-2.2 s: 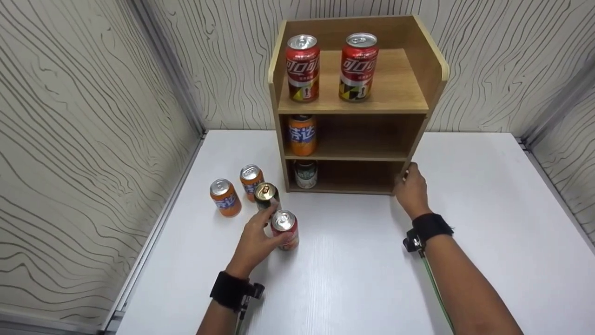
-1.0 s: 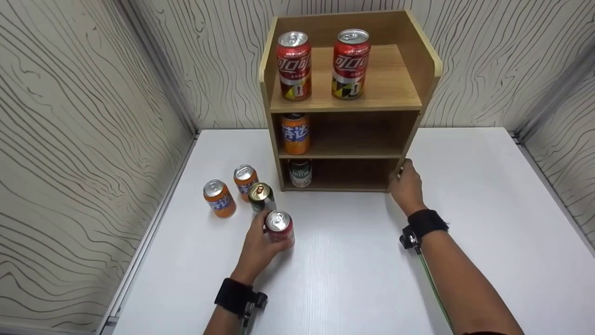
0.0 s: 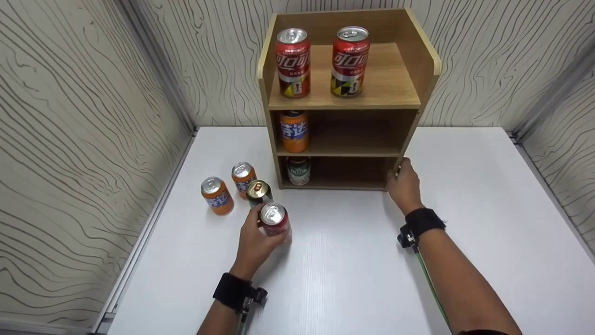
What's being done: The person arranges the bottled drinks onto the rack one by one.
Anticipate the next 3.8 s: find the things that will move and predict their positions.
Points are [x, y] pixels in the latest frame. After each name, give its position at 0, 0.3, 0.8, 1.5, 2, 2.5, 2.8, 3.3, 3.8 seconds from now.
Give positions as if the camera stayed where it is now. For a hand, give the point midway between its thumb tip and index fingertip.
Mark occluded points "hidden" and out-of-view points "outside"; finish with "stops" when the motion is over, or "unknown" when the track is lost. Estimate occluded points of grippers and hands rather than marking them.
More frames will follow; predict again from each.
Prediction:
red Coca-Cola can: [275, 222] [275, 215] [275, 208] [283, 194] [293, 180] [296, 163] [299, 155] [308, 143] [312, 133]
left hand: [286, 225] [286, 220] [285, 211] [292, 198] [302, 183] [305, 166] [308, 157] [318, 146] [325, 134]

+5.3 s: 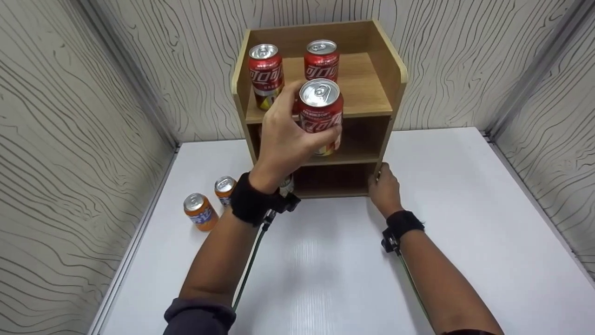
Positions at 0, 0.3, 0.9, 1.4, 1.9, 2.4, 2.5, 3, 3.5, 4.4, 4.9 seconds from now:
red Coca-Cola can: [321, 114] [326, 111] [347, 99] [367, 91] [382, 78] [385, 70] [385, 67] [386, 59] [386, 53] [379, 61] [378, 65]
left hand: [331, 114] [337, 108] [359, 97] [379, 88] [395, 76] [396, 65] [396, 62] [396, 54] [395, 48] [387, 56] [387, 61]

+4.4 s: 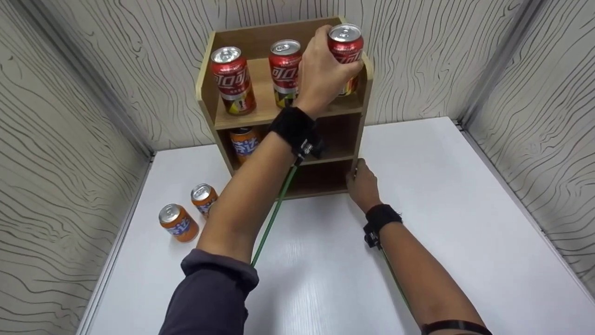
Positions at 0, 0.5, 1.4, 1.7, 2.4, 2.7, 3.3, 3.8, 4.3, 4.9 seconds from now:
left hand: [352, 54] [352, 58] [351, 61] [351, 60] [350, 61] [351, 61] [350, 53] [351, 52] [346, 64] [328, 105]

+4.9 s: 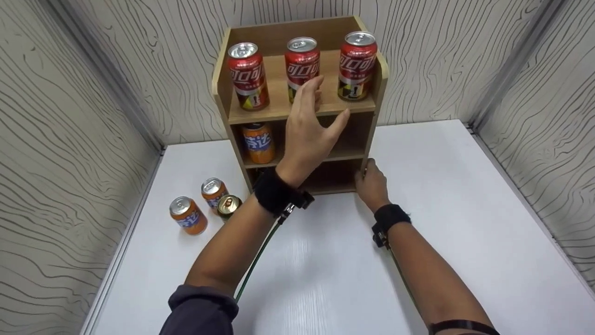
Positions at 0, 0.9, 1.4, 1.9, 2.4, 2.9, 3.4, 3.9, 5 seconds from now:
left hand: [343, 103] [313, 145] [289, 158] [267, 180] [252, 201] [248, 206] [243, 211] [238, 218] [237, 220]

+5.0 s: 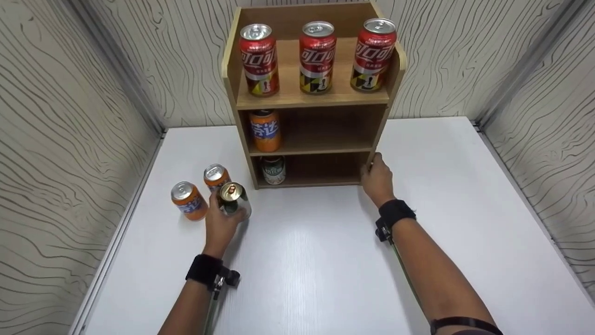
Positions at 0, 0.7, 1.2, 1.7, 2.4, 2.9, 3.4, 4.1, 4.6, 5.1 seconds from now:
green and white can with gold top: [234, 200] [235, 201] [242, 196] [252, 191] [277, 188] [290, 185] [297, 182] [305, 175] [310, 172] [314, 173]
left hand: [240, 208] [243, 208] [249, 202] [261, 198] [285, 195] [299, 192] [304, 190] [313, 183] [317, 181] [322, 182]

